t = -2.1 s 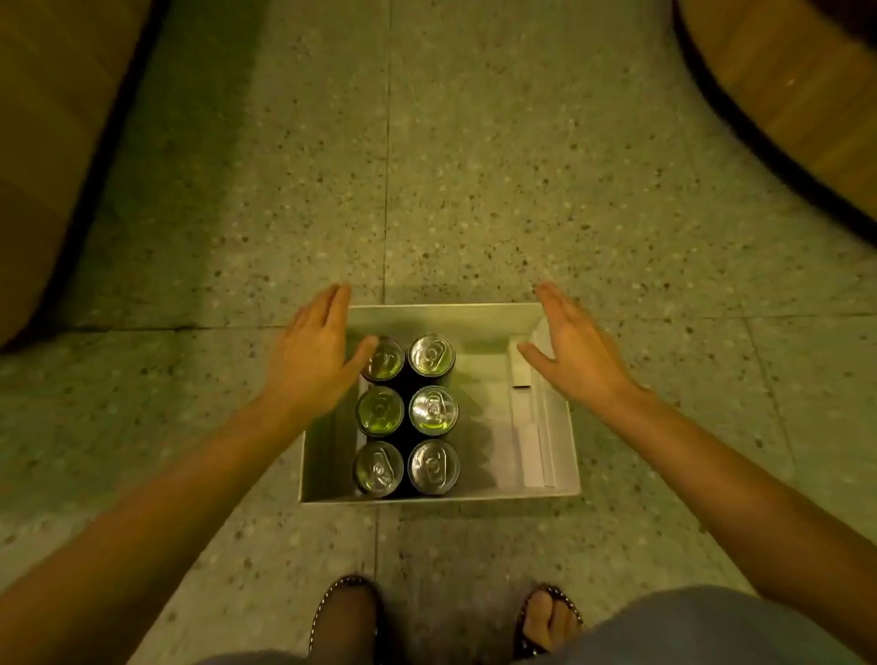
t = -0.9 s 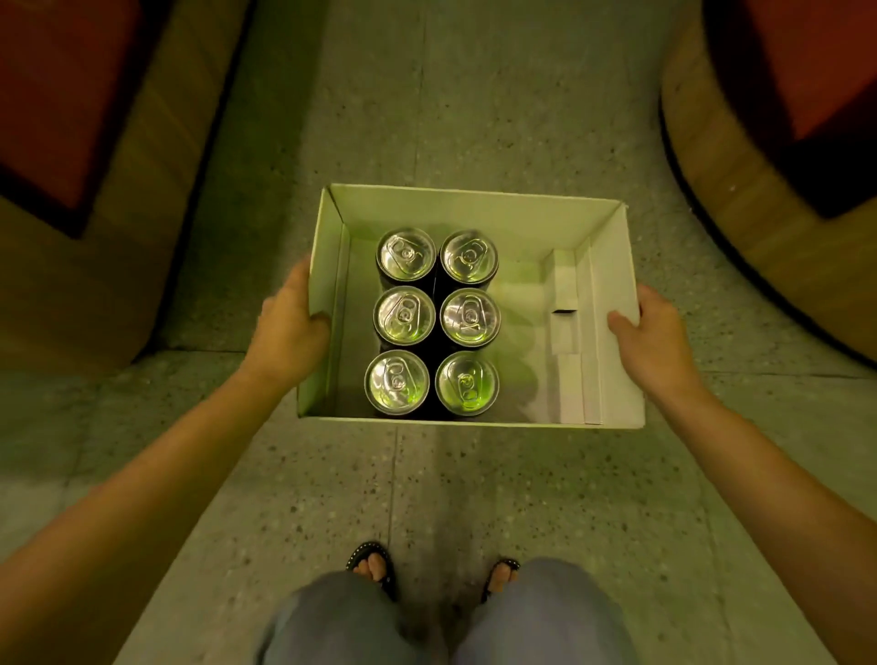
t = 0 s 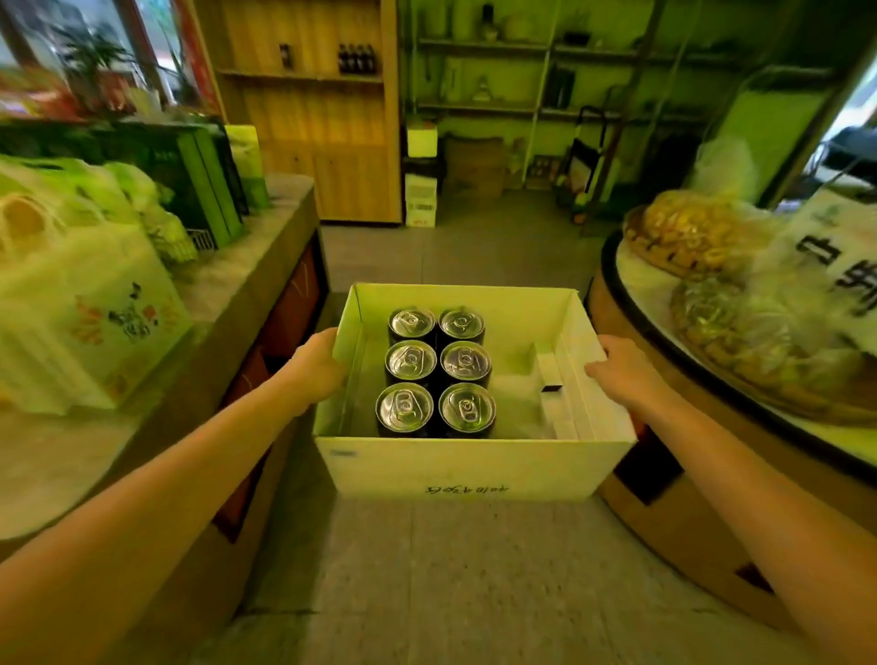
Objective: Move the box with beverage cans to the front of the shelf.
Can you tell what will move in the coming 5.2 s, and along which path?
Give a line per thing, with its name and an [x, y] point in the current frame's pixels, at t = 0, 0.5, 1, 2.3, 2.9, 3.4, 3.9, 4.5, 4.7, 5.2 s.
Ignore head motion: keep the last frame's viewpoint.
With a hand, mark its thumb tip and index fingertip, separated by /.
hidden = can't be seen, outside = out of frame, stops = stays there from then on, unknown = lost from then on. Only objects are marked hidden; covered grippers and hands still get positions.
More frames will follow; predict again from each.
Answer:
white cardboard box: [471, 395] [462, 290] [465, 206] [414, 104] [354, 96] [312, 85] [269, 88] [265, 106] [272, 123] [285, 174]
black Pepsi can: [412, 330] [413, 226] [428, 165] [391, 86] [334, 79] [290, 75] [248, 79] [252, 100] [261, 118] [276, 170]
black Pepsi can: [460, 330] [455, 230] [458, 165] [406, 84] [347, 79] [302, 72] [260, 76] [262, 99] [270, 118] [285, 170]
black Pepsi can: [411, 367] [410, 254] [429, 185] [393, 96] [336, 88] [294, 84] [252, 88] [253, 108] [260, 125] [275, 175]
black Pepsi can: [465, 369] [457, 257] [462, 182] [410, 92] [350, 87] [306, 79] [265, 84] [263, 105] [270, 123] [283, 173]
black Pepsi can: [404, 411] [404, 282] [430, 200] [396, 103] [339, 94] [298, 91] [256, 95] [252, 112] [258, 129] [271, 178]
black Pepsi can: [467, 413] [457, 285] [467, 197] [413, 97] [354, 91] [312, 84] [269, 88] [262, 107] [267, 125] [279, 175]
left hand: [352, 365]/[357, 334] [353, 265]/[363, 246] [386, 197]/[381, 182] [372, 104]/[368, 97] unknown
right hand: [587, 361]/[574, 346] [564, 268]/[562, 258] [532, 182]/[526, 179] [446, 93]/[442, 94] [381, 86]/[377, 87] [331, 78]/[328, 79] [290, 82]/[288, 82] [289, 107]/[291, 107] [294, 125]/[299, 124] [306, 175]/[311, 175]

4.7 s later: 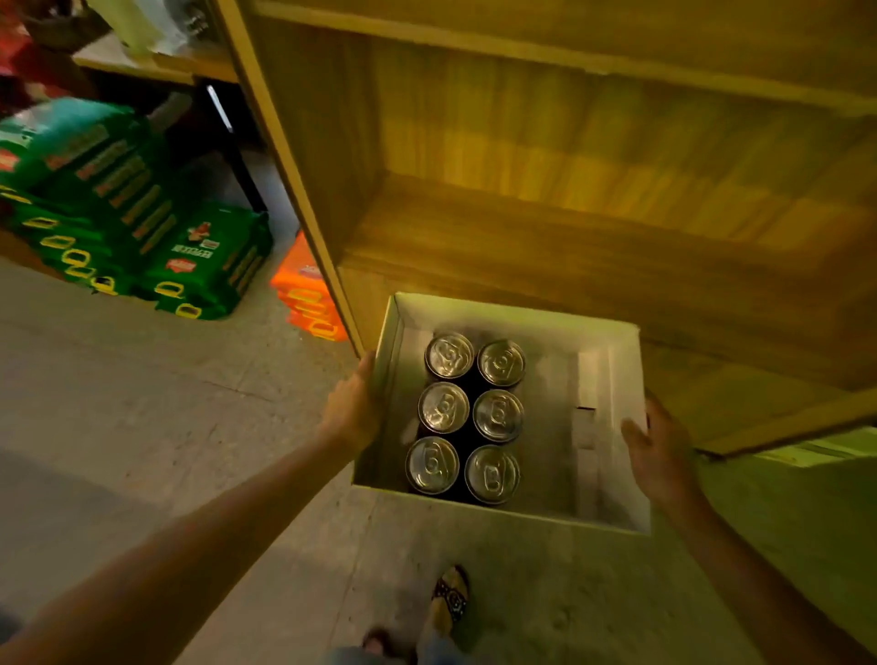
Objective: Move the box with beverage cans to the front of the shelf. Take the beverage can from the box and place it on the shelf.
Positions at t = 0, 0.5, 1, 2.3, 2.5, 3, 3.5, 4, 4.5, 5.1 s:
white cardboard box: [507, 410] [486, 462] [464, 455] [460, 445] stops
black Pepsi can: [451, 359] [452, 421] [444, 429] [444, 422] [445, 421] [450, 396] [455, 261] outside outside outside
black Pepsi can: [500, 366] [478, 426] [461, 434] [460, 427] [461, 425] [471, 402] [500, 271] outside outside outside
black Pepsi can: [444, 410] [446, 454] [440, 449] [439, 440] stops
black Pepsi can: [497, 417] [475, 459] [458, 453] [456, 444] stops
black Pepsi can: [433, 466] [436, 484] [433, 469] [434, 457] stops
black Pepsi can: [492, 474] [465, 486] [451, 472] [451, 460] stops
left hand: [383, 394]/[379, 343] [408, 436]/[415, 403] [415, 438]/[419, 418] [449, 432]/[447, 410] [450, 432]/[449, 412] [459, 399]/[458, 379] [485, 272]/[480, 237] outside outside outside
right hand: [622, 418]/[634, 387] [557, 475]/[569, 458] [512, 465]/[520, 453] [453, 432]/[464, 416] [451, 429]/[462, 413] [466, 402]/[478, 385] [488, 280]/[513, 250] outside outside outside

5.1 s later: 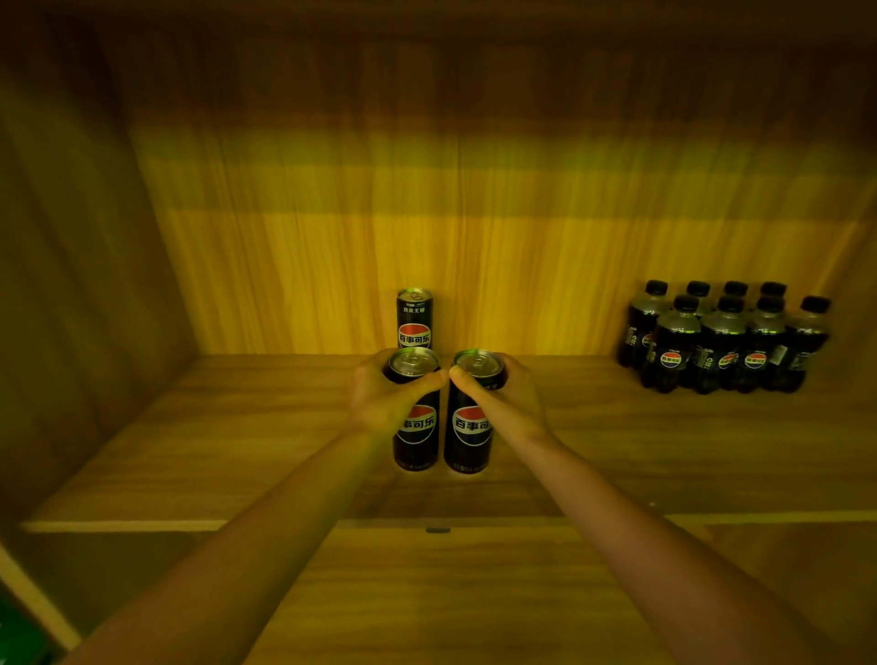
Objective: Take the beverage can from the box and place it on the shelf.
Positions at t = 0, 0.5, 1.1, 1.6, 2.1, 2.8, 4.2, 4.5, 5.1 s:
black Pepsi can: [415, 410] [417, 411] [420, 366] [421, 360] [419, 345] stops
black Pepsi can: [471, 411] [471, 411] [464, 367] [462, 359] [462, 344] stops
left hand: [448, 372]/[426, 352] [439, 472]/[390, 426] [430, 400]/[389, 376] [430, 398]/[386, 375] [406, 503]/[364, 438] outside outside outside outside
right hand: [448, 371]/[465, 357] [444, 469]/[483, 438] [448, 408]/[477, 391] [449, 406]/[481, 389] [447, 495]/[481, 432] outside outside outside outside

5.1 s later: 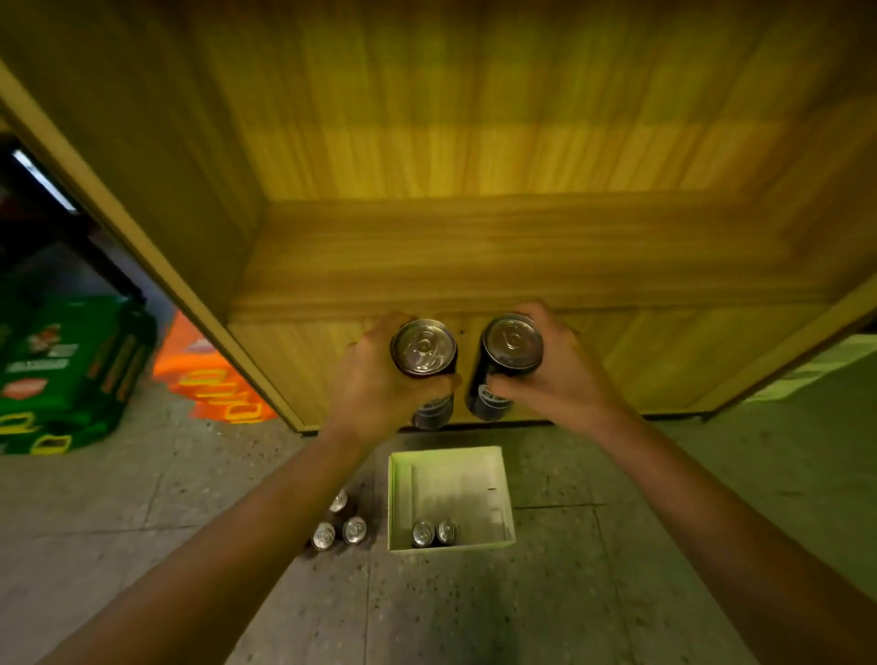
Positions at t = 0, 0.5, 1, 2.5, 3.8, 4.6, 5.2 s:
black Pepsi can: [428, 372] hidden hidden outside outside stops
black Pepsi can: [504, 365] hidden hidden outside outside stops
left hand: [458, 386]/[433, 331] outside outside outside outside [385, 272]/[348, 215] [422, 482]/[403, 447]
right hand: [479, 385]/[500, 322] outside outside outside outside [439, 260]/[473, 201] [441, 479]/[456, 450]

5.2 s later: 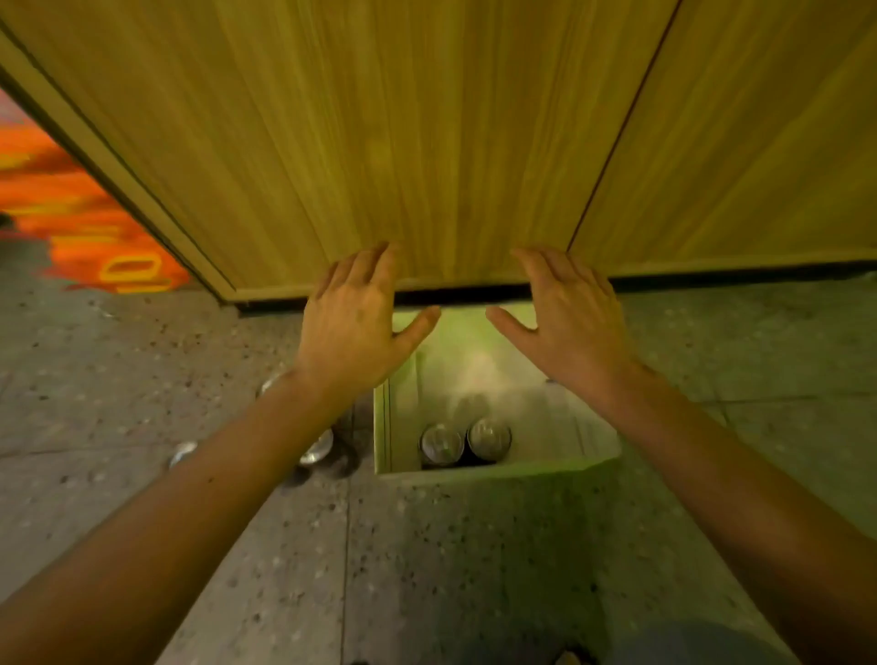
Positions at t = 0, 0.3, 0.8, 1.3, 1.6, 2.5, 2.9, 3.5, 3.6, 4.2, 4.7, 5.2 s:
black Pepsi can: [441, 446] [441, 446] [449, 434] [421, 208] hidden hidden hidden hidden hidden hidden hidden hidden
black Pepsi can: [488, 440] [488, 440] [482, 422] [556, 195] hidden hidden hidden hidden hidden hidden hidden hidden
left hand: [441, 309]/[395, 249] [453, 430]/[425, 375] [477, 455]/[445, 413] [477, 238]/[420, 138] unknown
right hand: [486, 311]/[515, 253] [476, 428]/[494, 378] [464, 452]/[481, 397] [508, 243]/[562, 151] unknown

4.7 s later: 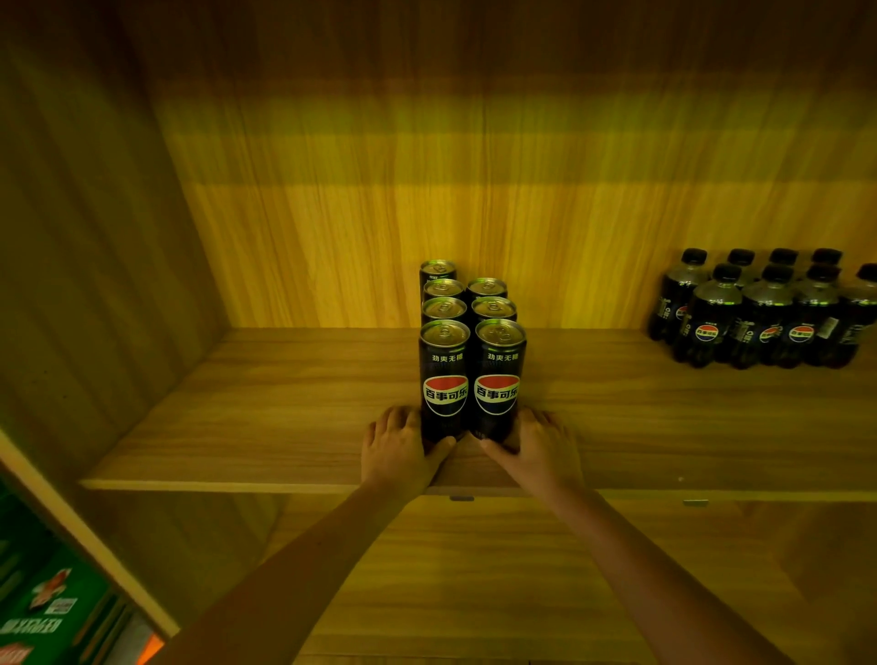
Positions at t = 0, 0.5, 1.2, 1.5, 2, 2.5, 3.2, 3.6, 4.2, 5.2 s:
black Pepsi can: outside outside outside outside outside outside outside outside outside [255, 370]
black Pepsi can: outside outside outside outside outside outside outside outside [88, 631] [314, 367]
left hand: [451, 436]/[418, 398] [360, 469]/[316, 381] [51, 621]/[91, 492] outside/[108, 589] outside outside outside outside outside/[47, 476] [286, 362]/[279, 301]
right hand: [479, 437]/[516, 407] [442, 414]/[496, 330] [190, 590]/[268, 493] outside/[249, 610] outside outside outside outside [19, 594]/[120, 506] [289, 340]/[309, 318]

